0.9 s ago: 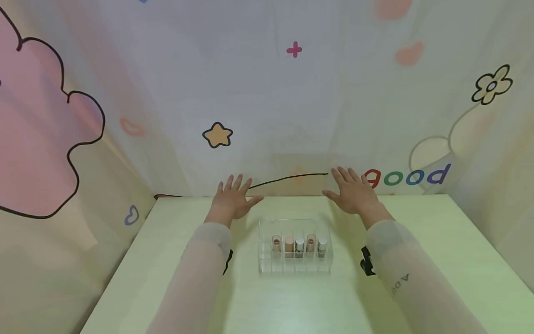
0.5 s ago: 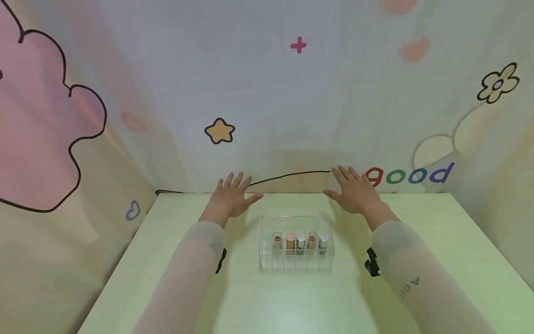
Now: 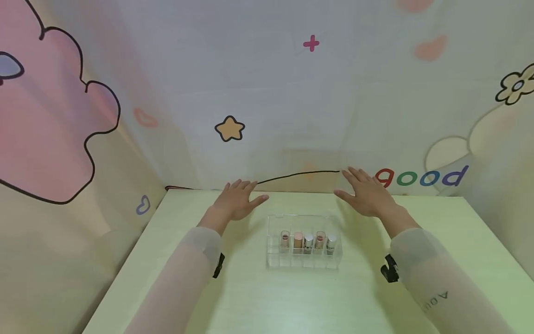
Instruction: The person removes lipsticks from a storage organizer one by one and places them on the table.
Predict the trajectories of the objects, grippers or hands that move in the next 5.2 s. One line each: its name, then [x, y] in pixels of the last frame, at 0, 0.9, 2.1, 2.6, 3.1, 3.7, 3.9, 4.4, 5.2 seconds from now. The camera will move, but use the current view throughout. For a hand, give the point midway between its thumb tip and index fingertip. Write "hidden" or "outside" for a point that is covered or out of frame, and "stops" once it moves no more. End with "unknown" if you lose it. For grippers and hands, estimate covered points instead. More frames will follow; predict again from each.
left hand: [265, 188] [270, 195] [276, 207] [276, 211] [278, 216] stops
right hand: [336, 181] [338, 188] [334, 207] [332, 221] [328, 233] [329, 237] [329, 238] [330, 240] [332, 236]

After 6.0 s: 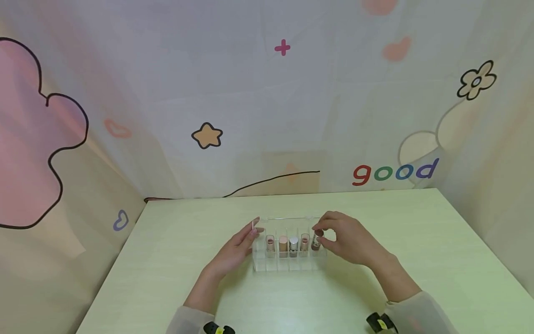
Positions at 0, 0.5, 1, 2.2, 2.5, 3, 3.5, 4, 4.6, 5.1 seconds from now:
white and brown lipstick: [317, 240] [317, 239] [317, 238] [319, 235] [320, 234] [322, 230] [328, 223] [334, 220] [336, 222] [335, 227]
right hand: [315, 232] [314, 230] [315, 230] [317, 226] [318, 224] [320, 221] [329, 213] [334, 211] [335, 213] [333, 216]

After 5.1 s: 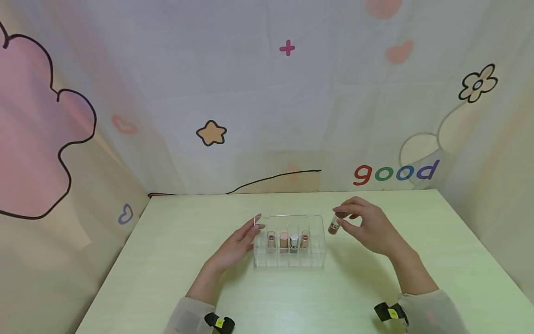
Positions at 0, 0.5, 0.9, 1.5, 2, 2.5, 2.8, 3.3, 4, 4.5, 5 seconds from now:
white and brown lipstick: [335, 225] [334, 229] [331, 232] [330, 234] stops
right hand: [334, 215] [330, 220] [328, 223] [326, 224] [327, 226] [327, 227] [327, 227] [328, 226] [325, 223] [321, 221] [318, 224]

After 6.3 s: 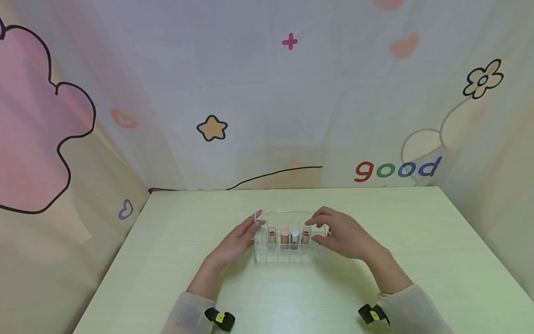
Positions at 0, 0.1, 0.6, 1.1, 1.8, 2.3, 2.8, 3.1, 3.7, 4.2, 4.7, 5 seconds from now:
beige lipstick with clear cap: [306, 237] [306, 237] [306, 237] [306, 236] [306, 237] [307, 235] [308, 235] [309, 234] [309, 232] [310, 230] [312, 227] [313, 226]
right hand: [310, 229] [309, 229] [305, 230] [305, 231] [306, 231] [306, 228] [307, 227] [308, 225] [310, 222] [312, 219] [315, 217] [316, 216]

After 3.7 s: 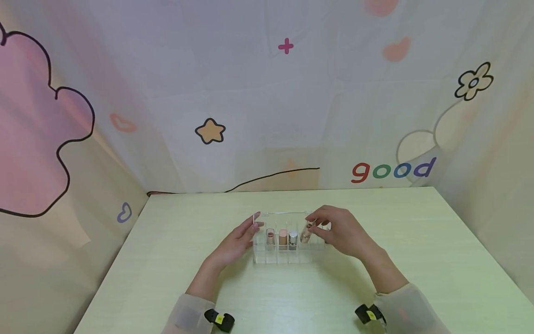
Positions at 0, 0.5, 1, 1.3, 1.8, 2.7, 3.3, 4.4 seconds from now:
beige lipstick with clear cap: [307, 233] [308, 230] [310, 228] [311, 226] [313, 224] [319, 221] [326, 217] [335, 216]
right hand: [308, 222] [309, 220] [313, 217] [314, 217] [318, 214] [324, 210] [332, 208] [340, 206]

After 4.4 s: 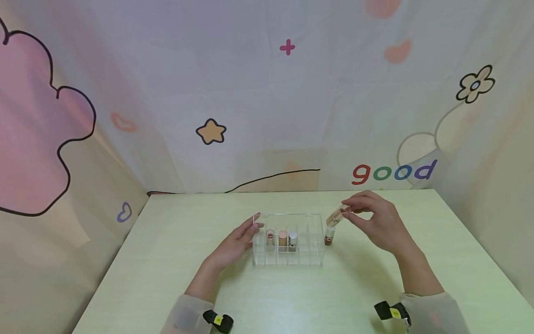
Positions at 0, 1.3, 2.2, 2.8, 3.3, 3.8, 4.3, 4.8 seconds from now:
beige lipstick with clear cap: [335, 217] [343, 217] [345, 219] [343, 221] [343, 224] [343, 226] [342, 229] [341, 230]
right hand: [341, 207] [345, 207] [344, 210] [342, 212] [341, 214] [341, 216] [339, 219] [338, 220]

